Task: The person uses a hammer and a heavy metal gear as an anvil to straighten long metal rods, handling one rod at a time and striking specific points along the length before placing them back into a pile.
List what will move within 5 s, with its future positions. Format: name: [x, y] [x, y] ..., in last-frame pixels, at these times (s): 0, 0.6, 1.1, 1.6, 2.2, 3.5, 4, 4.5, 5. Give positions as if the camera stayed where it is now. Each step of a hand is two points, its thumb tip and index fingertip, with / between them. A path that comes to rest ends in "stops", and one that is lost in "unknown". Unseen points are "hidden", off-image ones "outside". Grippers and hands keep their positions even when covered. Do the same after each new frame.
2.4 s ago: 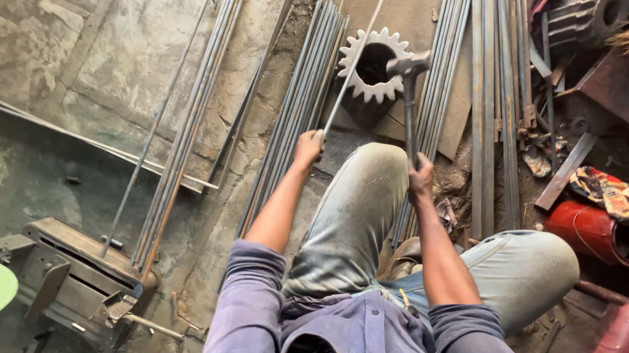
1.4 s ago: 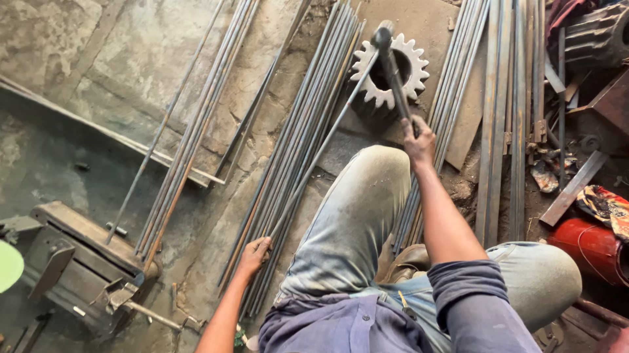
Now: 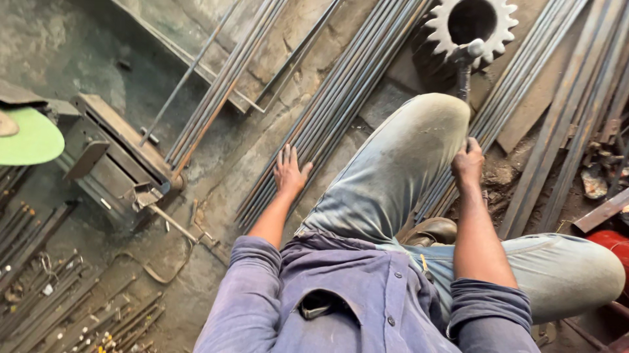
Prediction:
hammer: [464, 88] [471, 88] [464, 94] [457, 110] [456, 108] [456, 101] [538, 67] [501, 58] [498, 56]
rusty metal rod: [241, 71] [239, 83] [292, 64] [322, 36] [409, 55] [514, 59] [407, 79] [413, 84] [407, 85]
left hand: [311, 166]/[291, 145] [229, 143]/[202, 123] [245, 151]/[229, 140] [268, 159]/[261, 170] [381, 124]/[382, 119] [530, 90]/[546, 115] [373, 113]/[369, 121] [382, 115]/[379, 119] [339, 155]/[339, 164]
right hand: [465, 138]/[459, 141] [466, 145]/[464, 144] [465, 141]/[461, 144] [456, 148]/[453, 156] [452, 147]/[452, 152] [453, 153]/[448, 159] [515, 126]/[488, 137] [495, 97]/[480, 118] [494, 99]/[483, 111]

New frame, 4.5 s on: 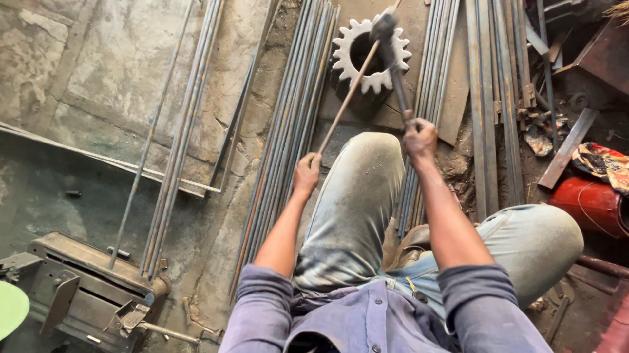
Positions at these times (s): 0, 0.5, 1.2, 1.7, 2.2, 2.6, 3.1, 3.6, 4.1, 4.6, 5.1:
hammer: [396, 74] [393, 71] [394, 118] [403, 123] [397, 112] [460, 62] [405, 76] [394, 116] stops
rusty metal rod: [346, 101] [342, 106] [401, 98] [479, 78] [353, 98] [343, 101] [332, 126] [323, 99] [230, 149] [333, 70] [423, 117]
left hand: [317, 155]/[317, 157] [293, 206]/[297, 213] [379, 200]/[392, 205] [491, 139]/[509, 162] [334, 143]/[334, 155] [283, 211]/[279, 228] [266, 254]/[261, 275] [277, 233]/[269, 245] [94, 26]/outside [286, 97]/[293, 93] [403, 220]/[398, 204]
right hand: [406, 109]/[403, 129] [406, 110]/[404, 122] [402, 150]/[400, 162] [454, 149]/[470, 148] [406, 151]/[400, 165] [446, 125]/[432, 135] [398, 130]/[408, 134] [399, 167]/[411, 159] [398, 167]/[408, 156] [395, 167]/[405, 157] [392, 166]/[404, 156]

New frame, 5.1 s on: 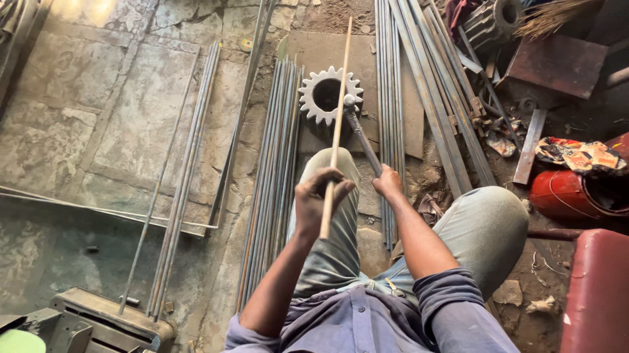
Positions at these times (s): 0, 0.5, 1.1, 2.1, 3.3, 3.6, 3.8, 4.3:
hammer: [362, 135] [365, 143] [357, 131] [353, 129] [395, 72] [358, 114] [368, 118] [366, 130]
rusty metal rod: [340, 108] [355, 118] [364, 93] [361, 72] [323, 138] [324, 146] [327, 148] [320, 114]
left hand: [349, 187]/[343, 176] [356, 188]/[361, 174] [371, 137]/[395, 135] [366, 89]/[392, 99] [285, 243]/[295, 252] [285, 258]/[292, 268] [287, 258]/[292, 269] [316, 152]/[327, 158]
right hand: [371, 180]/[380, 171] [372, 181]/[379, 174] [384, 158]/[380, 146] [385, 153]/[369, 142] [378, 120]/[382, 122] [375, 147]/[378, 143] [379, 159]/[385, 151] [382, 170]/[387, 164]

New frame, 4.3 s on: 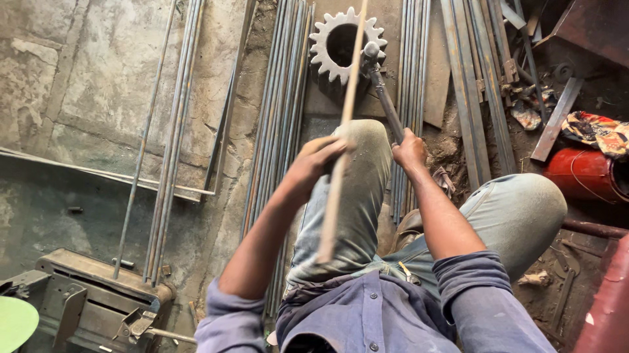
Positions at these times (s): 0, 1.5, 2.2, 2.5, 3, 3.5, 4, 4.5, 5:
hammer: [384, 96] [401, 78] [380, 75] [390, 85] [388, 95] [381, 86] [386, 92] [391, 88] [427, 47]
rusty metal rod: [351, 93] [323, 109] [328, 125] [324, 124] [368, 72] [432, 33] [441, 46] [327, 111] [337, 108]
left hand: [343, 144]/[354, 149] [296, 195]/[297, 207] [281, 260]/[284, 268] [278, 252]/[282, 263] [360, 130]/[371, 136] [432, 61]/[452, 77] [441, 71]/[462, 93] [315, 161]/[319, 170] [302, 213]/[298, 211]
right hand: [396, 146]/[403, 139] [398, 133]/[404, 133] [396, 115]/[401, 109] [399, 135]/[407, 127] [397, 142]/[405, 135] [393, 140]/[402, 134] [391, 141]/[399, 137] [388, 136]/[392, 135] [407, 92]/[413, 87]

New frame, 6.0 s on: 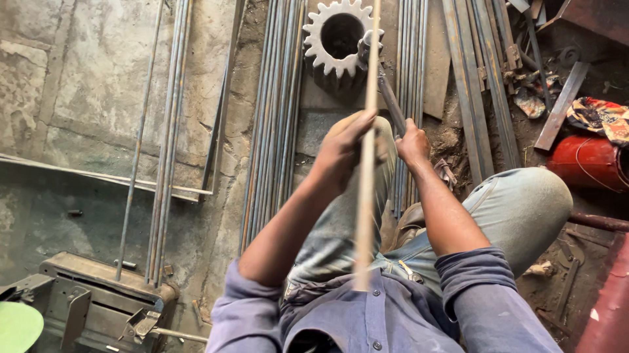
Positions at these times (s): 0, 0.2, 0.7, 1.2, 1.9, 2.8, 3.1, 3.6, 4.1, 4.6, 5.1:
hammer: [387, 90] [377, 75] [377, 76] [396, 66] [374, 62] [380, 93] [372, 89] [373, 86] [373, 88] [391, 77] [404, 38]
rusty metal rod: [371, 93] [420, 76] [427, 70] [322, 107] [310, 138] [361, 74] [417, 42] [440, 26] [417, 32] [325, 97] [336, 102]
left hand: [369, 111]/[375, 127] [412, 71]/[434, 85] [414, 59]/[442, 72] [296, 180]/[296, 197] [265, 278]/[266, 289] [350, 145]/[361, 157] [426, 88]/[446, 102] [441, 66]/[471, 81] [423, 83]/[453, 94] [302, 173]/[303, 181] [302, 202]/[299, 204]
right hand: [402, 133]/[404, 129] [393, 127]/[409, 109] [394, 127]/[401, 116] [397, 109]/[400, 127] [383, 111]/[390, 112] [397, 143]/[402, 134] [392, 140]/[396, 138] [387, 140]/[390, 142] [390, 133]/[389, 139] [407, 110]/[405, 133] [408, 74]/[401, 83]

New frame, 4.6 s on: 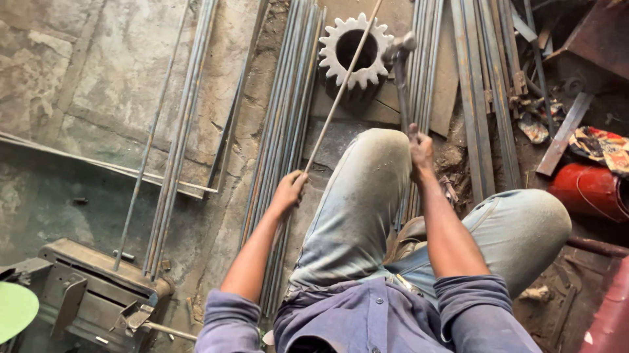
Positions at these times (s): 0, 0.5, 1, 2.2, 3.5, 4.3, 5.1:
hammer: [402, 90] [420, 54] [396, 92] [390, 96] [400, 89] [398, 104] [394, 95]
rusty metal rod: [336, 103] [347, 110] [344, 105] [444, 83] [327, 141] [411, 87] [489, 57]
left hand: [306, 175]/[307, 183] [304, 204]/[301, 205] [305, 199]/[304, 209] [435, 88]/[458, 102] [272, 273]/[273, 275] [384, 178]/[415, 141] [493, 93]/[509, 131]
right hand: [415, 123]/[411, 146] [421, 88]/[412, 97] [404, 119]/[408, 132] [413, 121]/[406, 137] [403, 116]/[409, 128] [400, 135]/[409, 139] [398, 134]/[404, 138]

